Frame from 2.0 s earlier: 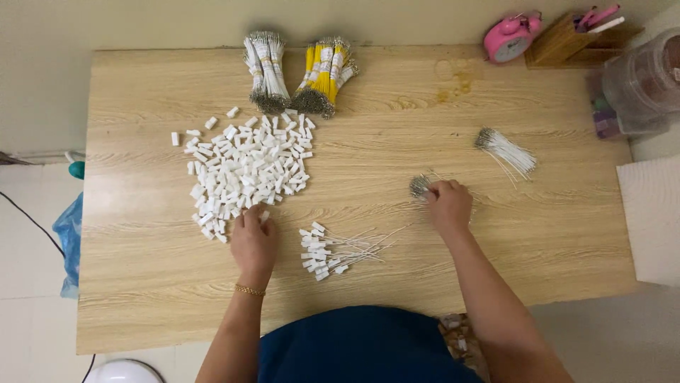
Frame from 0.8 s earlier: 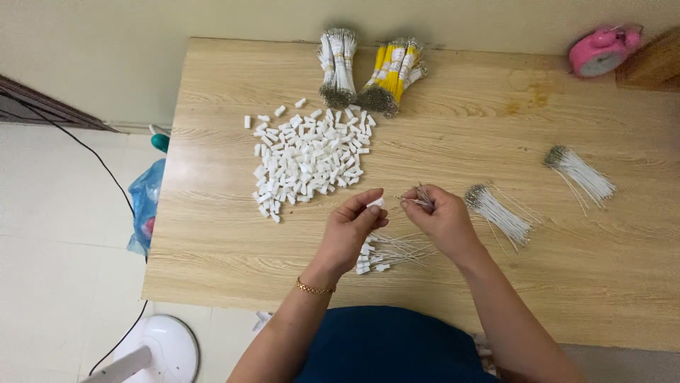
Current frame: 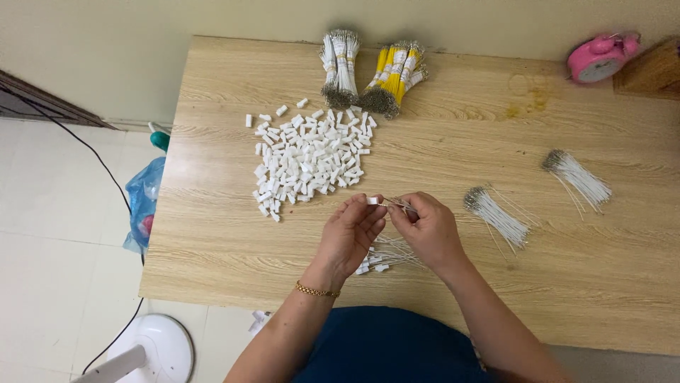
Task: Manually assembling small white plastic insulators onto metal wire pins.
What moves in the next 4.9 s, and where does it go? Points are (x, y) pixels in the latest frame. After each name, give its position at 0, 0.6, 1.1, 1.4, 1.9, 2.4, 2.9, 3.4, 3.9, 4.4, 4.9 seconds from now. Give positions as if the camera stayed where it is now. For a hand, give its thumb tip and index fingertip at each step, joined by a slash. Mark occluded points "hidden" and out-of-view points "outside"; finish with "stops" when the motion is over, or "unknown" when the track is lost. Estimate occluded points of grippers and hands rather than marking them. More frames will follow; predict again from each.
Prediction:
small bunch of white wires with metal pins: (405, 207) (400, 205) (389, 212) (391, 210) (394, 206) (401, 202) (403, 203) (396, 203) (396, 200) (384, 212) (390, 209)
white plastic insulator: (373, 200) (373, 201) (372, 208) (365, 218) (367, 219) hidden hidden hidden hidden hidden hidden
white plastic insulator: hidden hidden hidden hidden hidden (363, 198) (372, 199) (365, 195) (367, 196) (366, 205) (366, 218)
left hand: (359, 197)/(368, 198) (360, 199)/(364, 197) (361, 207)/(364, 208) (348, 201)/(335, 192) (331, 189)/(328, 183) (353, 202)/(362, 199) (370, 204)/(376, 191) (361, 196)/(360, 191) (366, 199)/(362, 195) (368, 206)/(365, 202) (343, 179)/(337, 165)
right hand: (391, 210)/(397, 206) (388, 209)/(393, 206) (381, 211)/(384, 209) (378, 230)/(372, 222) (391, 212)/(396, 208) (384, 206)/(384, 203) (388, 205)/(387, 203) (388, 208)/(392, 207) (386, 204)/(392, 203) (382, 214)/(387, 210) (386, 229)/(389, 232)

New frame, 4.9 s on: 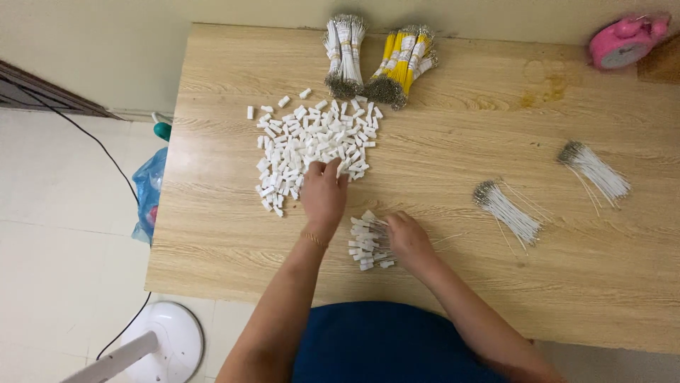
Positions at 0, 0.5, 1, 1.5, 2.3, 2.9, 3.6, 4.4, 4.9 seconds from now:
small bunch of white wires with metal pins: (393, 209) (399, 205) (408, 208) (406, 209) (410, 206) (400, 204) (388, 212) (386, 219) (395, 203)
left hand: (345, 176)/(339, 161) (352, 182)/(353, 173) (363, 201)/(370, 194) (368, 203)/(373, 196) (360, 196)/(367, 195) (361, 196)/(366, 199) (363, 204)/(365, 206) (334, 186)/(328, 175) (348, 194)/(352, 181)
right hand: (389, 227)/(392, 229) (390, 210)/(393, 209) (389, 211)/(392, 209) (391, 210)/(394, 206) (392, 208)/(396, 204) (388, 210)/(392, 203) (383, 212)/(388, 212) (388, 222)/(384, 218) (381, 207)/(382, 201)

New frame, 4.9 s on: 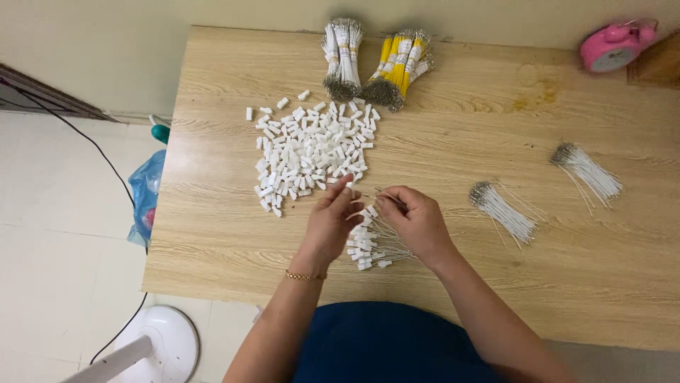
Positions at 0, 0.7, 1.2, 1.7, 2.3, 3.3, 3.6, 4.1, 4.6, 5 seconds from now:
white plastic insulator: (350, 185) (367, 192) (368, 194) (366, 194) (366, 200) (372, 207) (372, 207) hidden hidden hidden
white plastic insulator: hidden hidden hidden hidden hidden hidden (329, 187) (365, 196) (368, 202) (370, 203)
left hand: (347, 191)/(351, 180) (361, 192)/(361, 187) (363, 194)/(363, 191) (366, 195)/(366, 194) (367, 199)/(365, 198) (325, 185)/(317, 180) (333, 190)/(327, 182) (356, 200)/(361, 193) (357, 202)/(363, 195) (360, 203)/(365, 202)

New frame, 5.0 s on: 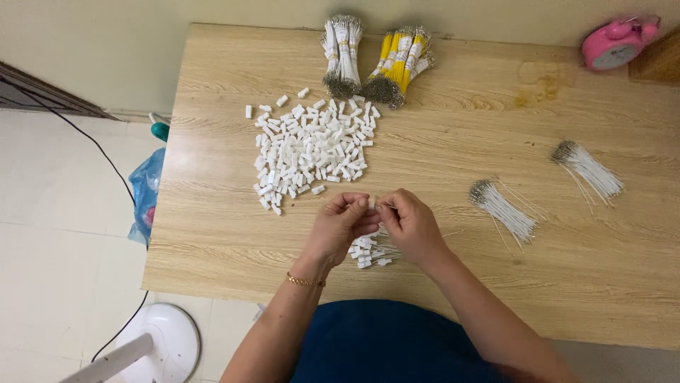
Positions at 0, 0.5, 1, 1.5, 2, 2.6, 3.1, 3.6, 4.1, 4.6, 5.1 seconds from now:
small bunch of white wires with metal pins: hidden hidden hidden hidden hidden hidden hidden hidden hidden (520, 177) (491, 176)
white plastic insulator: (318, 189) (336, 193) (354, 196) (372, 199) (370, 201) (377, 211) (378, 209) hidden hidden hidden hidden
white plastic insulator: hidden hidden hidden hidden hidden hidden hidden hidden hidden (344, 199) (362, 197)
left hand: (360, 202)/(366, 201) (325, 189)/(323, 185) (348, 195)/(348, 189) (366, 204)/(369, 196) (366, 203)/(367, 195) (371, 213)/(371, 208) (339, 189)/(341, 182) (337, 193)/(336, 182) (345, 204)/(343, 194) (347, 203)/(343, 200) (359, 198)/(361, 188)
right hand: (380, 208)/(385, 207) (383, 222)/(381, 218) (381, 211)/(382, 206) (388, 208)/(391, 204) (387, 208)/(391, 204) (384, 214)/(389, 212) (386, 229)/(382, 224) (481, 198)/(495, 189) (479, 212)/(491, 204) (519, 184)/(521, 184) (477, 175)/(474, 178)

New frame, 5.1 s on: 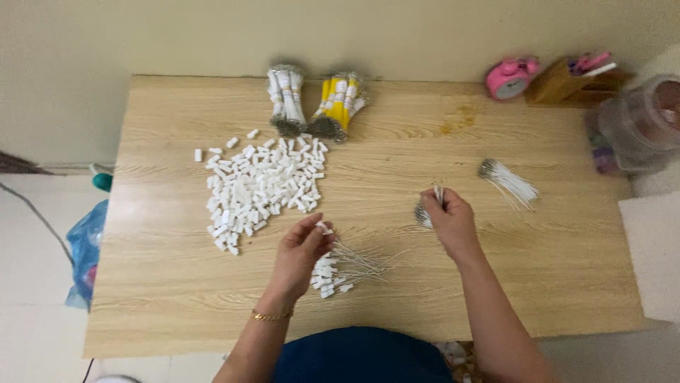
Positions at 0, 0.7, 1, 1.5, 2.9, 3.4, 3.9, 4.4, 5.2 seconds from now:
small bunch of white wires with metal pins: (438, 197) (371, 222) (363, 224) (359, 226) (359, 227) (360, 222) (358, 223) (358, 223) (352, 229)
white plastic insulator: (323, 227) (337, 222) (338, 223) (342, 226) hidden hidden hidden hidden hidden
white plastic insulator: hidden hidden hidden hidden hidden hidden (320, 224) (328, 228) (336, 229)
left hand: (320, 228)/(322, 218) (323, 218)/(330, 218) (324, 218)/(332, 221) (329, 220)/(335, 224) (308, 205)/(302, 210) (308, 229)/(312, 222) (319, 230)/(317, 225) (318, 232)/(324, 221) (326, 229)/(332, 223)
right hand: (425, 197)/(424, 200) (355, 229)/(357, 224) (354, 230)/(357, 222) (350, 235)/(356, 227) (351, 235)/(355, 233) (349, 234)/(350, 233) (346, 233)/(348, 228) (349, 232)/(353, 228) (345, 235)/(353, 234)

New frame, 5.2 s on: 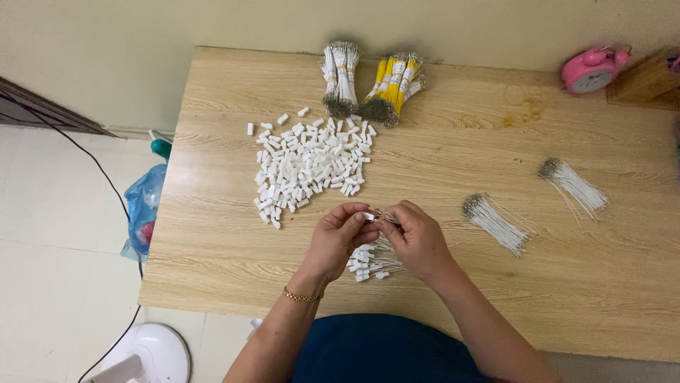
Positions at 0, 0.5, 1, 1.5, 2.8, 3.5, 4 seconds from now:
left hand: (359, 215)/(366, 209) (358, 218)/(366, 214) (352, 202)/(349, 193) (351, 182)/(353, 178) (362, 212)/(368, 202) (364, 212)/(371, 203) (366, 224)/(374, 217)
right hand: (379, 223)/(387, 223) (378, 228)/(384, 225) (379, 238)/(380, 236) (392, 216)/(394, 207) (388, 219)/(390, 213) (387, 217)/(390, 213) (379, 229)/(383, 226)

